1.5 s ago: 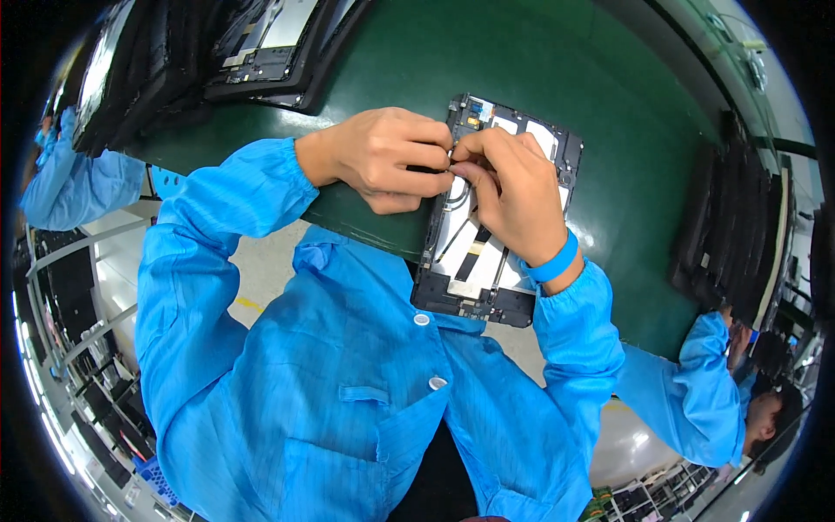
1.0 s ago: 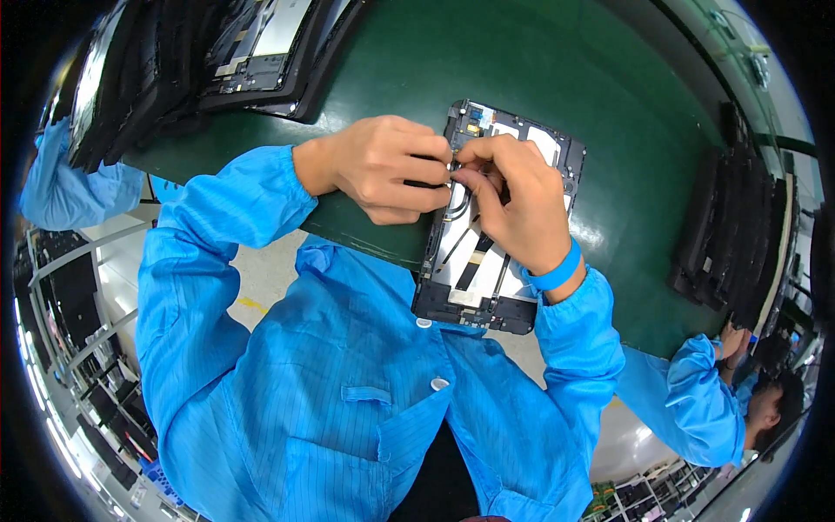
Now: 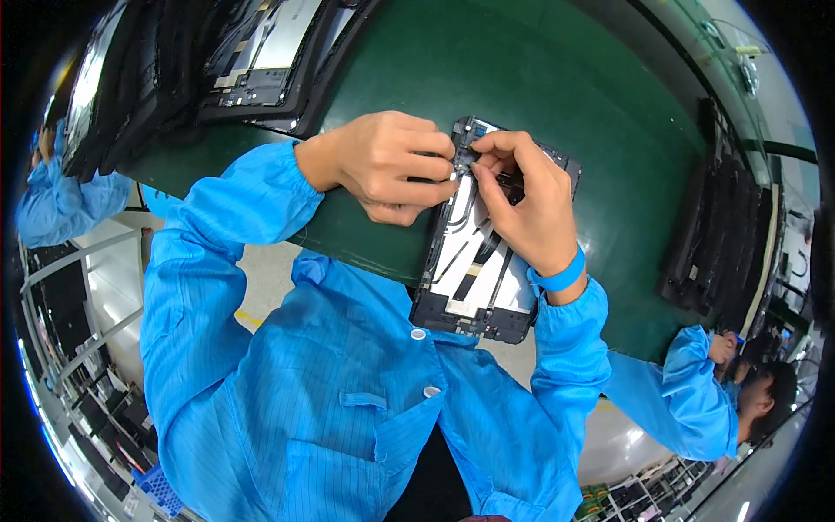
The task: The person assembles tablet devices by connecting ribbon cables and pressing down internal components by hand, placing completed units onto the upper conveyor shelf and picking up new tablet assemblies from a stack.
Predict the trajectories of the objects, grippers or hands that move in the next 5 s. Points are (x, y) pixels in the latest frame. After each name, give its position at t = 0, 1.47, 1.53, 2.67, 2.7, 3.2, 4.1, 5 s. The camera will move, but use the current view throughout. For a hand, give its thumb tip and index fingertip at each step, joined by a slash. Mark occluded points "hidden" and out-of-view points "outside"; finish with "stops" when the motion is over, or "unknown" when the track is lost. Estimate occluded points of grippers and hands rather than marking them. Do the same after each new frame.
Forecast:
left hand: (420, 193)/(448, 182) (429, 199)/(448, 189) (429, 203)/(449, 193) (437, 205)/(464, 188) (437, 205)/(464, 188) (437, 205)/(462, 186) (448, 204)/(465, 184) (437, 192)/(461, 176)
right hand: (480, 169)/(483, 146) (485, 186)/(487, 179) (484, 189)/(489, 188) (492, 192)/(486, 173) (492, 191)/(486, 172) (485, 195)/(485, 179) (489, 189)/(489, 175) (489, 181)/(488, 168)

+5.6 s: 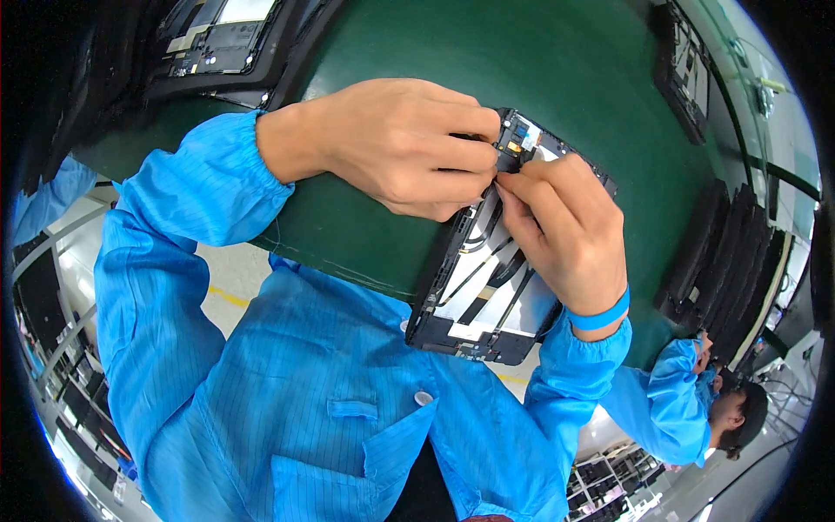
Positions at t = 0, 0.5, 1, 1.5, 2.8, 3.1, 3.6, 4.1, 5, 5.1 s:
left hand: (449, 188)/(483, 168) (447, 199)/(473, 182) (456, 194)/(483, 179) (458, 191)/(486, 174) (456, 194)/(486, 181) (459, 198)/(487, 180) (459, 191)/(483, 174) (452, 195)/(479, 175) stops
right hand: (508, 202)/(510, 186) (514, 191)/(519, 175) (513, 182)/(518, 169) (512, 192)/(507, 173) (513, 186)/(516, 171) (512, 182)/(513, 169) (515, 186)/(516, 172) (512, 185)/(512, 169) stops

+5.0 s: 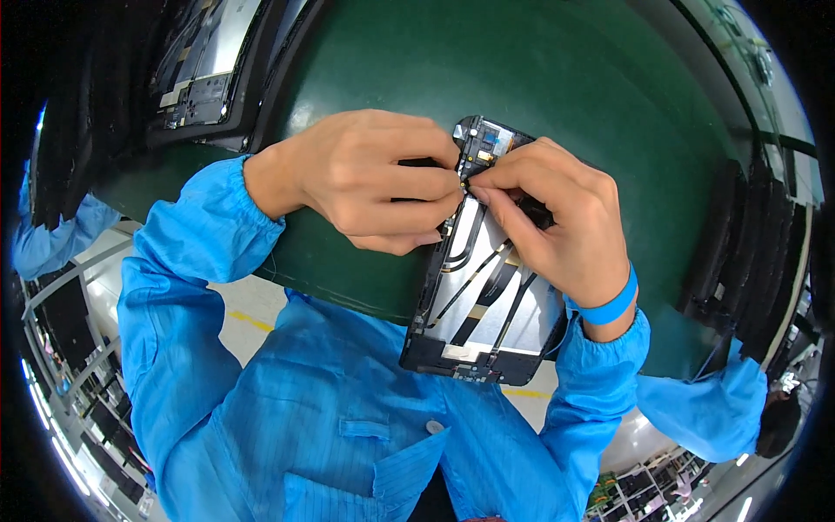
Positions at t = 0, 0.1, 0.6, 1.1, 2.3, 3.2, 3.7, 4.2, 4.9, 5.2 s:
left hand: (428, 224)/(450, 190) (428, 224)/(452, 191) (431, 225)/(449, 188) (428, 231)/(447, 196) (418, 251)/(448, 204) (419, 256)/(442, 202) (414, 269)/(440, 208) (421, 261)/(444, 203) (435, 244)/(428, 200) (438, 244)/(434, 196)

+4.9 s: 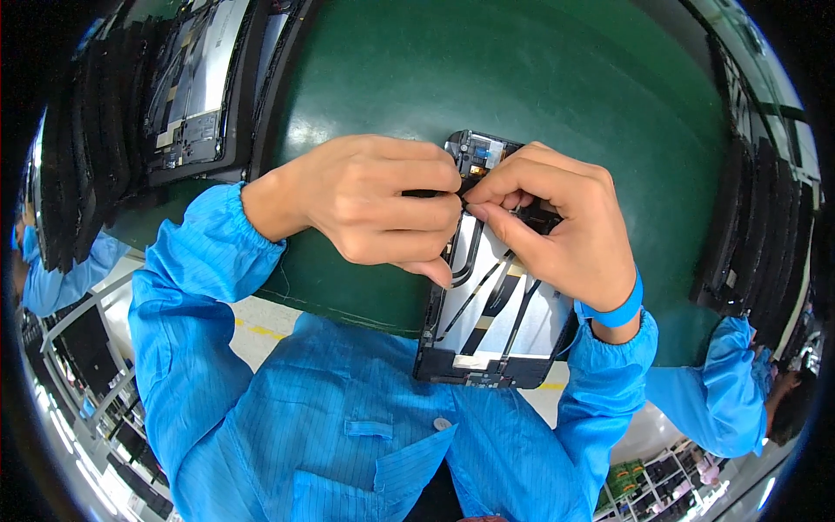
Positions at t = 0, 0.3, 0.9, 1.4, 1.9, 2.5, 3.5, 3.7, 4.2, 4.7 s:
left hand: (439, 257)/(427, 217) (441, 258)/(432, 213) (441, 258)/(448, 209) (435, 259)/(448, 212) (431, 272)/(451, 222) (437, 253)/(453, 216) (435, 259)/(448, 225) (437, 249)/(447, 213) (433, 241)/(453, 199) (436, 242)/(455, 203)
right hand: (491, 210)/(482, 194) (484, 212)/(482, 199) (483, 228)/(490, 216) (480, 223)/(488, 215) (483, 223)/(487, 215) (489, 206)/(487, 204) (481, 194)/(488, 188) (478, 191)/(486, 185) (486, 185)/(494, 180) (493, 186)/(499, 182)

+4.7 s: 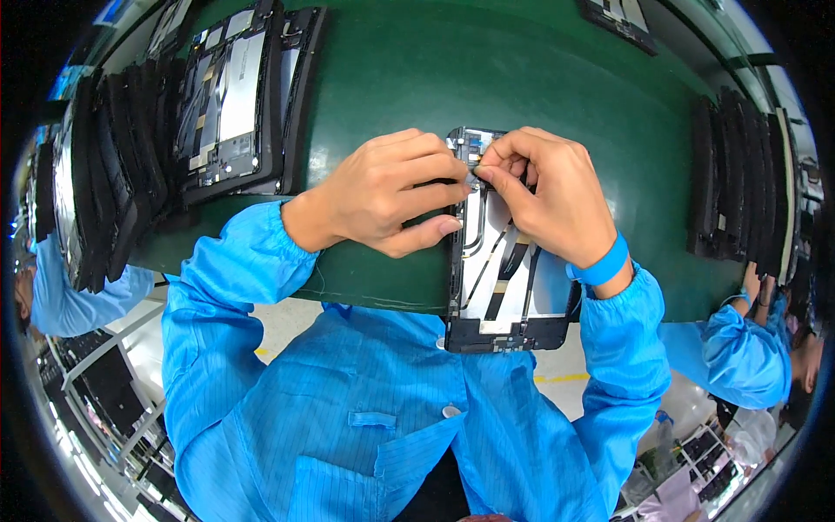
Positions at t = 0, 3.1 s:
open tablet assembly with ribbon cables: (514, 240) (546, 183)
left hand: (449, 224)/(460, 191) (512, 265)/(495, 222)
right hand: (489, 172)/(494, 169) (645, 93)/(605, 63)

